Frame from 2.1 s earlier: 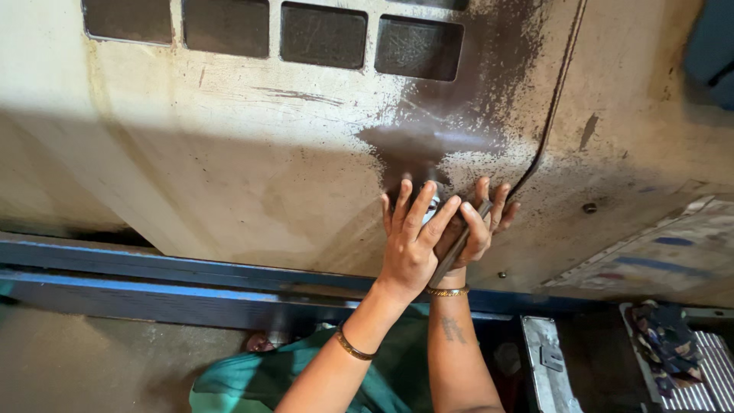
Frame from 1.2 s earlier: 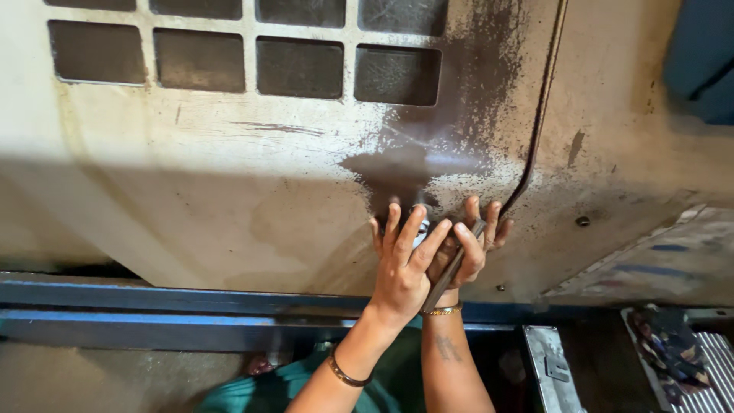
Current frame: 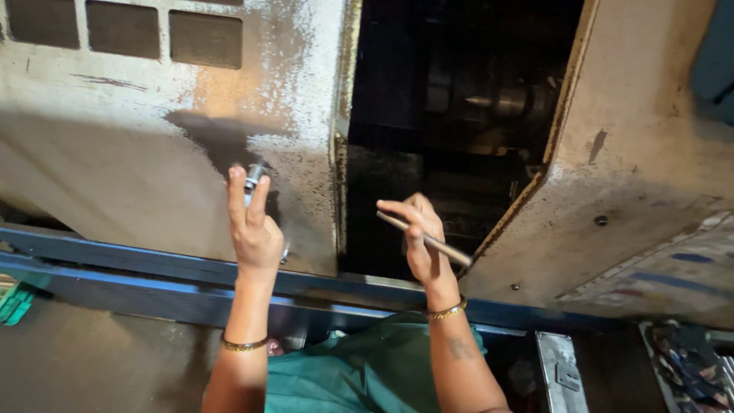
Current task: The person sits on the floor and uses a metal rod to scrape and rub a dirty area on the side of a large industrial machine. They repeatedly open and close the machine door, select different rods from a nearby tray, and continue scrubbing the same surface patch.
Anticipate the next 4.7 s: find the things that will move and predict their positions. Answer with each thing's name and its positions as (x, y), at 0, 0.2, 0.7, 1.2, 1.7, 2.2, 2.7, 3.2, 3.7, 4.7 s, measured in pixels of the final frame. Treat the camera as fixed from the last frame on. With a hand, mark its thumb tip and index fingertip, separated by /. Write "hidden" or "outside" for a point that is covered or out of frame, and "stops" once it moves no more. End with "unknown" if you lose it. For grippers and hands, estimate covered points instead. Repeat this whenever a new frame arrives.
sliding machine door with window grid: (112, 98) (74, 99) (68, 104) (74, 104) (66, 100) (59, 98) (62, 98) (66, 101) (65, 99) (73, 100)
dull steel rod: (425, 239) (418, 207) (408, 126) (362, 116) (384, 96) (369, 90) (355, 90) (333, 87) (333, 86) (340, 87)
machined shiny steel rod: hidden (328, 81) (328, 81) (338, 85) (365, 109) (349, 110) (358, 109) (334, 106) stops
left hand: (256, 205)/(264, 180) (228, 209)/(234, 180) (216, 212)/(220, 185) (219, 211)/(227, 187) (214, 211)/(222, 186) stops
right hand: (411, 228)/(381, 204) (394, 190)/(386, 177) (413, 91)/(392, 86) (365, 88)/(352, 82) (415, 83)/(384, 91) (392, 75)/(365, 83) (367, 99)/(391, 100) (320, 96)/(369, 87) (320, 98)/(367, 86) (325, 105)/(370, 92)

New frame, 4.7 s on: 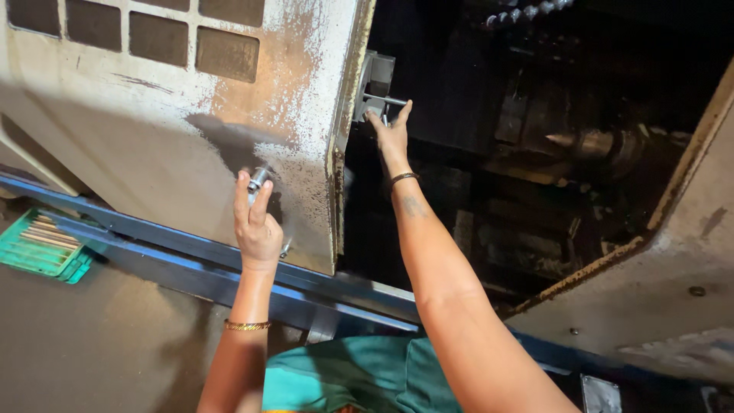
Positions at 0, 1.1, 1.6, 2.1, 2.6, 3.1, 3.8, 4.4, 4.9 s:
sliding machine door with window grid: (142, 98) (221, 99) (282, 110) (311, 134) (380, 154) (378, 155) (533, 210) stops
dull steel rod: (385, 99) (427, 110) (427, 110) hidden hidden hidden hidden hidden hidden
machined shiny steel rod: (385, 119) (658, 168) (645, 226) (634, 273) (625, 312) outside (512, 349) (517, 365) (537, 372)
left hand: (257, 207)/(267, 183) (275, 206)/(285, 179) (331, 224)/(345, 200) (410, 245)/(435, 230) (470, 285)/(514, 265) (469, 289)/(514, 272) (497, 354)/(504, 322) (531, 376)/(522, 353) (540, 362)/(534, 357)
right hand: (369, 115)/(413, 105) (609, 172)/(613, 138) unknown

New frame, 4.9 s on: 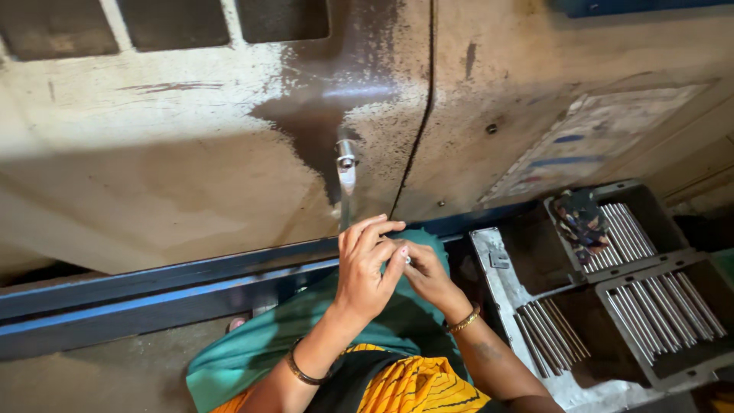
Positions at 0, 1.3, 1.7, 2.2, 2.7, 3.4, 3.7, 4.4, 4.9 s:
machined shiny steel rod: (407, 260) (651, 208) (633, 216) hidden hidden hidden hidden hidden hidden
dark patterned rag: (580, 221) (594, 206) (588, 204) (587, 208) (572, 209) (572, 202) (568, 195) (575, 213) (575, 213)
left hand: (405, 252)/(401, 249) (564, 254)/(588, 238) (560, 254)/(583, 237) (560, 253)/(584, 238) (514, 254)/(529, 251) (511, 259)/(519, 260) (503, 265)/(514, 265) (495, 268)/(506, 271) (495, 268)/(504, 271)
right hand: (393, 258)/(385, 248) (644, 211)/(650, 202) (643, 216)/(635, 205) (621, 190)/(638, 176) (544, 208)/(570, 200) (573, 198)/(582, 202) (554, 197)/(587, 187) (519, 301)/(519, 295) (510, 309)/(512, 302)

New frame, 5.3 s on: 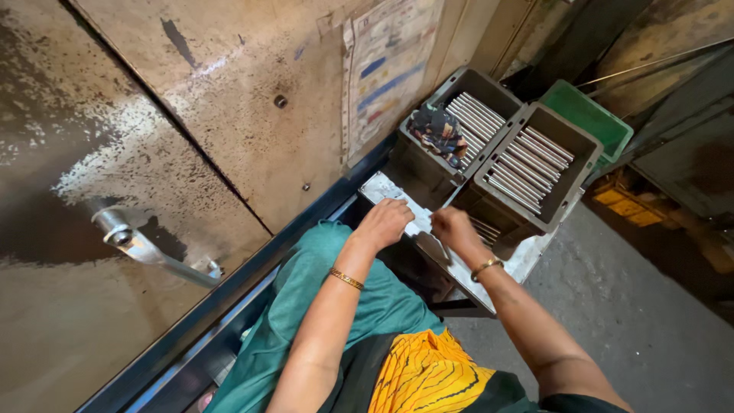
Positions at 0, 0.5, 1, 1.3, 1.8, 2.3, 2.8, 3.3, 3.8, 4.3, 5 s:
dull steel rod: (445, 247) (425, 183) (427, 181) (427, 180) (344, 195) (163, 241) (94, 225) (78, 244) (76, 253) (78, 259) (81, 259)
left hand: (402, 222)/(407, 221) (412, 211)/(408, 192) (410, 214)/(412, 190) (407, 213)/(406, 189) (321, 253)/(312, 217) (53, 281)/outside (92, 241)/(42, 187) (88, 226)/(23, 195) (86, 231)/(24, 196) stops
right hand: (435, 224)/(431, 216) (448, 160)/(448, 151) (451, 153)/(450, 147) (454, 153)/(452, 149) (354, 180)/(336, 167) (166, 261)/(124, 236) (33, 231)/(50, 163) (50, 260)/(50, 209) (46, 257)/(45, 215) (43, 259)/(41, 220) (48, 263)/(48, 224)

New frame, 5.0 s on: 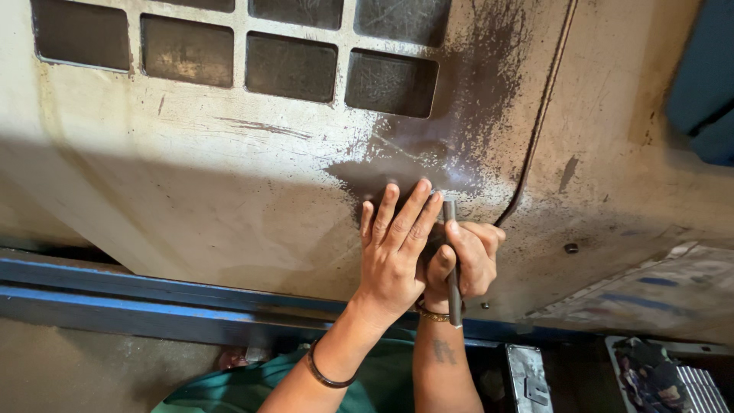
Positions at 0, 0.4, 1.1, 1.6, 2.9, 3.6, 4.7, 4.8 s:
right hand: (443, 253)/(451, 227) (444, 250)/(455, 218) stops

